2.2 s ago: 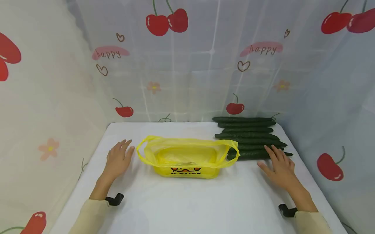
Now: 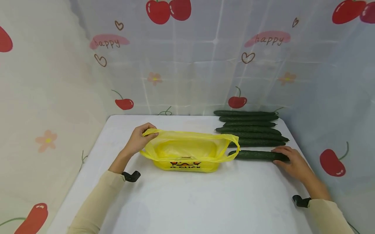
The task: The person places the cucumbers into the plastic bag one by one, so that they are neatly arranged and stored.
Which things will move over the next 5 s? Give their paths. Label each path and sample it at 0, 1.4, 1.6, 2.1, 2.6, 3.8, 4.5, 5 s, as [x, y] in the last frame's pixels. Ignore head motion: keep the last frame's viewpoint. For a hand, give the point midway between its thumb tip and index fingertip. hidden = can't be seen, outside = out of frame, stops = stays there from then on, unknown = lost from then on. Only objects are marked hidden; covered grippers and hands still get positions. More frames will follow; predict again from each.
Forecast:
green cucumber: [259, 155] [265, 153] [264, 149] [262, 138] [251, 131] [209, 134] [192, 144] [189, 145]
right hand: [274, 157] [283, 159] [285, 156] [282, 147] [268, 138] [228, 136] [205, 144] [200, 145]

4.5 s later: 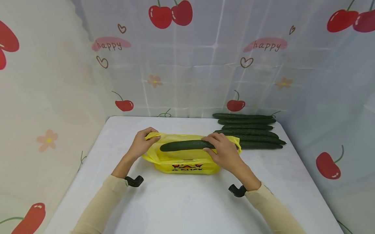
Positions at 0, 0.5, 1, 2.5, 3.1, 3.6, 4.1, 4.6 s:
right hand: [204, 145] [199, 147] [199, 150] [214, 144] [211, 151] [223, 140] [247, 128] [259, 136]

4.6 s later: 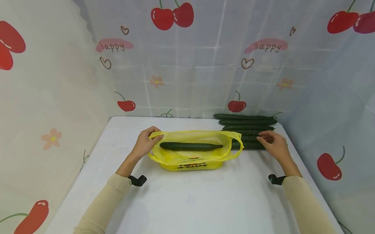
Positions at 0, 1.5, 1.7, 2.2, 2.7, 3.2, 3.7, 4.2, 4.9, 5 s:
green cucumber: [256, 146] [256, 147] [256, 146] [257, 146] [258, 144] [257, 136] [252, 129] [242, 126] [214, 133] [211, 135]
right hand: [260, 136] [260, 147] [259, 147] [261, 147] [266, 146] [270, 139] [267, 133] [255, 130] [227, 135] [224, 136]

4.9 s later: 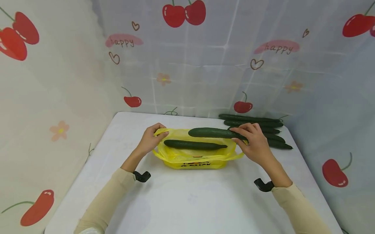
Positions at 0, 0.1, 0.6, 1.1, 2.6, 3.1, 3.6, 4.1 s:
green cucumber: [220, 133] [217, 135] [202, 143] [194, 145] [195, 152] stops
right hand: [233, 135] [230, 137] [213, 142] [202, 145] [202, 152] [203, 152] [227, 133] [252, 131]

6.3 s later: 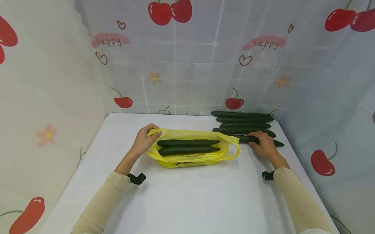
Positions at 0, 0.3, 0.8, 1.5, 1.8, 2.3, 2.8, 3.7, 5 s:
green cucumber: [251, 139] [252, 137] [253, 132] [246, 128] [239, 128] [223, 135] [207, 143] [193, 152] [196, 154]
right hand: [250, 139] [252, 138] [254, 133] [246, 129] [238, 129] [222, 136] [205, 144] [188, 151] [210, 151]

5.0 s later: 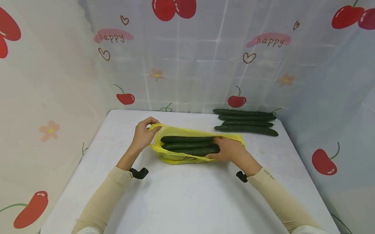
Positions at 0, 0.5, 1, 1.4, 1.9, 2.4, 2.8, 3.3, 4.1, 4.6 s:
right hand: [212, 149] [219, 149] [221, 147] [219, 147] [216, 145] [239, 122] [252, 123] [260, 129] [258, 136] [256, 138]

